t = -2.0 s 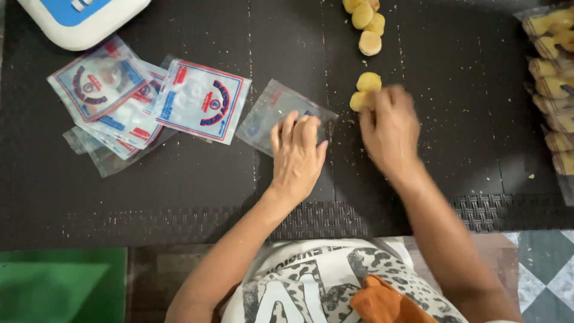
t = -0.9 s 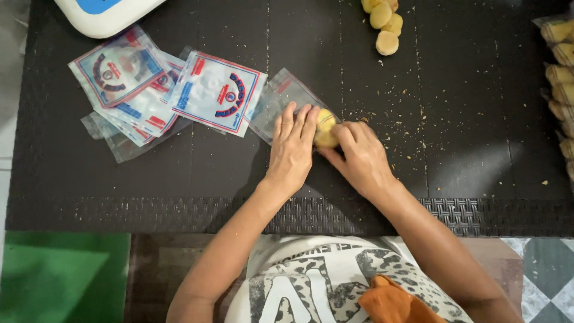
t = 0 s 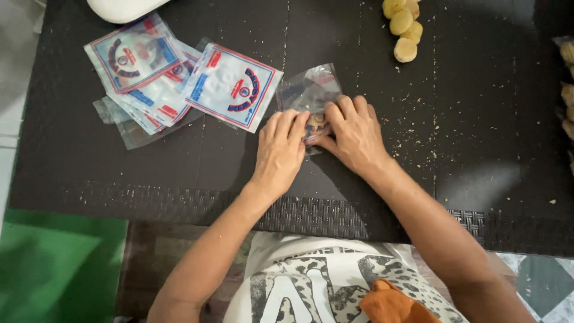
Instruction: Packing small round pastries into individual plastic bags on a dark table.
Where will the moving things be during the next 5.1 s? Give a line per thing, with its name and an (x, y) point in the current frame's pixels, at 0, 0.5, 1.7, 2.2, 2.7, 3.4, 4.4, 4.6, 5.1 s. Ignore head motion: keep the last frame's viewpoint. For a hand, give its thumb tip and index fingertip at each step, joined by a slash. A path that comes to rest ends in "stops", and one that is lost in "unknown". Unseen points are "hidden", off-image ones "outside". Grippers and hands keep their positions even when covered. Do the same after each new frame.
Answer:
clear printed plastic bag: (309, 106) (309, 102) (285, 55) (286, 86) (306, 107) (302, 107) (289, 106) (278, 102) (270, 106)
round yellow pastry: (308, 115) (292, 112) (256, 56) (258, 86) (272, 109) (272, 109) (263, 105) (250, 102) (246, 98)
round yellow pastry: (315, 123) (313, 111) (276, 48) (277, 76) (291, 98) (291, 98) (282, 97) (270, 94) (266, 92)
round yellow pastry: hidden (332, 106) (293, 37) (292, 65) (306, 86) (306, 86) (300, 89) (287, 85) (284, 85)
round yellow pastry: hidden hidden hidden hidden hidden hidden hidden (283, 121) (256, 125)
round yellow pastry: hidden hidden hidden hidden (374, 120) (319, 134) (323, 130) (311, 127) (277, 119)
round yellow pastry: hidden hidden outside (346, 42) stops
left hand: (301, 141)/(306, 114) (302, 133)/(306, 128) (279, 109)/(290, 77) (294, 124)/(294, 100) (313, 133)/(311, 114) (310, 130)/(313, 109) (313, 134)/(319, 121) (303, 137)/(309, 121) (273, 132)/(277, 129)
right hand: (311, 142)/(329, 111) (334, 122)/(334, 122) outside (345, 78)/(349, 72) (323, 137)/(319, 133) (325, 144)/(329, 130) (317, 143)/(329, 120) (306, 134)/(317, 126) (307, 121)/(303, 119)

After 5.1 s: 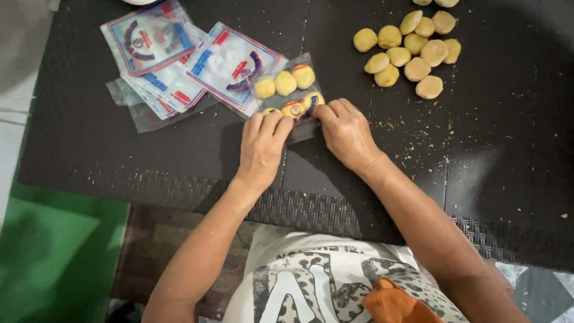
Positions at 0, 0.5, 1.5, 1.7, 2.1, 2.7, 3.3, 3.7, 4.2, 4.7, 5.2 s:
clear printed plastic bag: (289, 97) (293, 95) (535, 54) (531, 69) (528, 76) stops
clear printed plastic bag: hidden hidden hidden hidden hidden hidden (310, 100) (309, 101) (287, 67) (296, 83) (298, 82)
stack of printed plastic bags: (233, 68) (233, 68) (234, 61) (232, 62) (306, 111) (328, 123) (282, 97) (270, 87) stops
round yellow pastry: (264, 87) (271, 79) (477, 51) (516, 46) stops
round yellow pastry: (284, 83) (292, 76) (498, 57) (538, 54) stops
round yellow pastry: (303, 76) (311, 72) (521, 61) (561, 59) stops
round yellow pastry: (272, 115) (272, 98) (468, 72) (504, 67) stops
round yellow pastry: (293, 110) (293, 98) (489, 77) (526, 74) stops
round yellow pastry: (313, 101) (314, 93) hidden hidden (554, 81) stops
round yellow pastry: (377, 63) (377, 63) (377, 63) (377, 63) (377, 63) (377, 63) (377, 63) (377, 63) (377, 63) (376, 63) (359, 91)
left hand: (287, 124)/(292, 121) (285, 121)/(289, 117) (255, 83)/(249, 75) (247, 74)/(244, 80) (300, 98)/(293, 103) (245, 66)/(238, 74) (215, 68)/(226, 60) (331, 116)/(326, 115) (325, 83)/(322, 84) (313, 111)/(314, 98) (309, 97)/(311, 88)
right hand: (322, 115)/(318, 113) (308, 130)/(304, 114) (550, 70)/(546, 69) (501, 94)/(522, 79) (316, 102)/(315, 92) (339, 115)/(348, 80) (290, 82)/(286, 78) (332, 94)/(328, 99) (317, 73)/(317, 74) (371, 72)/(375, 51) (314, 88)/(312, 93)

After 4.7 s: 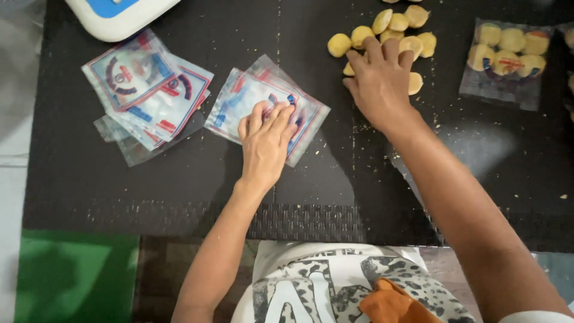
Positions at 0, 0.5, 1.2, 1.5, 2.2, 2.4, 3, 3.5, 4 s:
clear printed plastic bag: (274, 100) (275, 100) (276, 95) (291, 106) (292, 102) (288, 110) (292, 103) (289, 114) (283, 115)
round yellow pastry: (351, 69) (336, 100) (338, 104) (310, 109) hidden hidden hidden hidden hidden
round yellow pastry: (365, 76) (365, 76) (365, 76) (365, 76) (362, 76) (360, 88) (304, 111) hidden hidden
round tan pastry: (413, 83) (413, 83) (413, 83) (413, 83) (413, 83) (413, 83) (406, 82) (313, 126) (306, 109)
left hand: (294, 126)/(294, 112) (288, 112)/(288, 103) (287, 115)/(294, 96) (293, 116)/(299, 91) (300, 116)/(301, 92) (287, 114)/(296, 90) (312, 117)/(301, 95) (300, 116)/(302, 97) (297, 126)/(298, 100)
right hand: (347, 79)/(348, 57) (292, 103)/(291, 107) (331, 112)/(338, 92) (306, 119)/(309, 101) (361, 91)/(364, 70) (363, 101)/(362, 79) (406, 106)/(400, 81) (319, 117)/(329, 116) (307, 124)/(316, 106)

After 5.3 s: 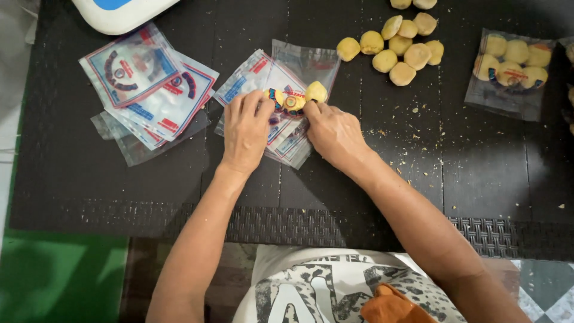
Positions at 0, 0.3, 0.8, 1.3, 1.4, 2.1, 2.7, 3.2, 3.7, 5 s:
clear printed plastic bag: (300, 85) (301, 82) (288, 91) (270, 95) (270, 95) (263, 88) (269, 96) (277, 88) (286, 90) (290, 98)
round yellow pastry: (274, 99) (272, 94) (267, 87) (246, 95) (245, 92) (236, 79) (240, 88) (248, 93) (258, 97) (258, 96)
round yellow pastry: (293, 102) (297, 94) (289, 81) (265, 83) (266, 82) (263, 80) (260, 78) (265, 78) (273, 81) (276, 83)
round tan pastry: (316, 92) (318, 84) (311, 74) (286, 77) (287, 79) (283, 72) (279, 67) (281, 63) (288, 66) (293, 70)
round yellow pastry: (348, 48) (348, 48) (348, 48) (348, 48) (348, 48) (348, 48) (348, 48) (342, 73) hidden hidden
round tan pastry: (402, 74) (402, 74) (402, 74) (402, 74) (402, 74) (402, 74) (402, 74) (402, 74) (402, 74) (323, 124)
left hand: (269, 107)/(270, 108) (288, 108)/(284, 83) (273, 111)/(276, 100) (247, 124)/(251, 105) (247, 122)/(250, 103) (254, 119)/(262, 116) (258, 121)/(263, 95) (293, 115)/(291, 93) (303, 116)/(303, 95) (303, 117)/(306, 99)
right hand: (316, 125)/(312, 116) (315, 123)/(313, 116) (312, 122)/(300, 97) (297, 126)/(284, 94) (295, 128)/(283, 95) (240, 83)/(250, 76) (303, 102)/(290, 75) (338, 87)/(342, 62) (355, 110)/(349, 94) (333, 107)/(336, 111)

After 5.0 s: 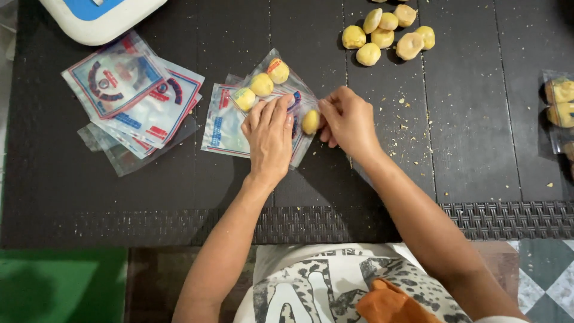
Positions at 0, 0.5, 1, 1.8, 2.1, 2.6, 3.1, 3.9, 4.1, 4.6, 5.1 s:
clear printed plastic bag: (276, 99) (273, 91) (275, 93) (274, 95) (268, 95) (267, 92) (263, 88) (258, 72) (254, 68) (243, 67) (244, 58)
round yellow pastry: (244, 99) (244, 99) (244, 99) (244, 99) (240, 93) (242, 78) (242, 75) (240, 61) (238, 57) (227, 65) (227, 60)
round yellow pastry: (261, 85) (261, 85) (261, 85) (261, 85) (260, 82) (264, 74) (264, 72) (263, 60) (262, 56) (250, 60) (249, 54)
round tan pastry: (278, 71) (278, 71) (278, 71) (278, 71) (278, 72) (285, 69) (285, 67) (287, 57) (286, 55) (275, 53) (275, 50)
round yellow pastry: hidden hidden hidden hidden hidden (251, 102) (249, 97) (245, 89) (244, 87) (236, 85) hidden
round tan pastry: (310, 122) (301, 117) (302, 106) hidden hidden (272, 106) (269, 100) (264, 90) (264, 86) (259, 85) (261, 82)
round yellow pastry: (369, 55) (369, 55) (364, 58) (305, 110) (299, 105) (288, 96) (288, 89) (287, 78) (286, 76) (282, 75) (281, 75)
left hand: (290, 116)/(291, 98) (294, 115)/(293, 95) (301, 116)/(295, 88) (291, 118)/(299, 98) (294, 125)/(292, 102) (252, 124)/(254, 120) (263, 127)/(267, 85) (257, 113)/(257, 92) (258, 105)/(256, 104) (256, 108)/(263, 97) (269, 89)/(263, 81)
right hand: (319, 104)/(323, 108) (306, 128)/(311, 119) (358, 69)/(366, 48) (312, 120)/(314, 100) (302, 115)/(305, 103) (294, 108)/(296, 108) (293, 118)/(273, 88) (277, 107)/(282, 95) (282, 100)/(285, 103) (277, 98)/(277, 96) (277, 103)/(275, 105)

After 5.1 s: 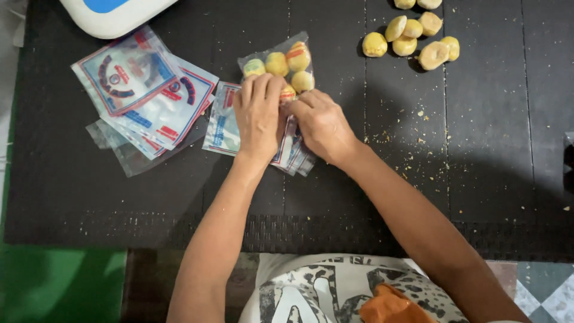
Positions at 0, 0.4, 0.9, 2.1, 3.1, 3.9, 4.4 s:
clear printed plastic bag: (278, 74) (279, 69) (275, 66) (281, 97) (539, 74) (560, 85) (560, 85)
stack of printed plastic bags: (248, 124) (248, 124) (248, 124) (248, 124) (283, 128) (274, 143) (274, 143)
clear printed plastic bag: hidden hidden hidden hidden (243, 136) (255, 122) (273, 104)
round yellow pastry: (254, 69) (255, 63) (254, 57) (255, 83) (543, 54) (551, 49) (551, 49)
round yellow pastry: (276, 64) (276, 58) (277, 55) (278, 77) (563, 64) outside outside
round tan pastry: (298, 57) (297, 50) (299, 49) (299, 67) hidden hidden outside
round tan pastry: (286, 92) (287, 85) (288, 78) hidden hidden (567, 78) (567, 78)
round yellow pastry: (302, 82) (302, 72) hidden hidden hidden hidden outside
left hand: (288, 96)/(283, 87) (283, 101)/(284, 76) (279, 101)/(280, 74) (269, 97)/(268, 89) (271, 147)/(266, 142) (255, 131)/(251, 130) (258, 108)/(254, 118)
right hand: (296, 110)/(293, 112) (316, 92)/(316, 84) (302, 88)/(300, 61) (281, 97)/(285, 93) (496, 100)/(503, 95) (293, 113)/(286, 98) (306, 119)/(303, 113)

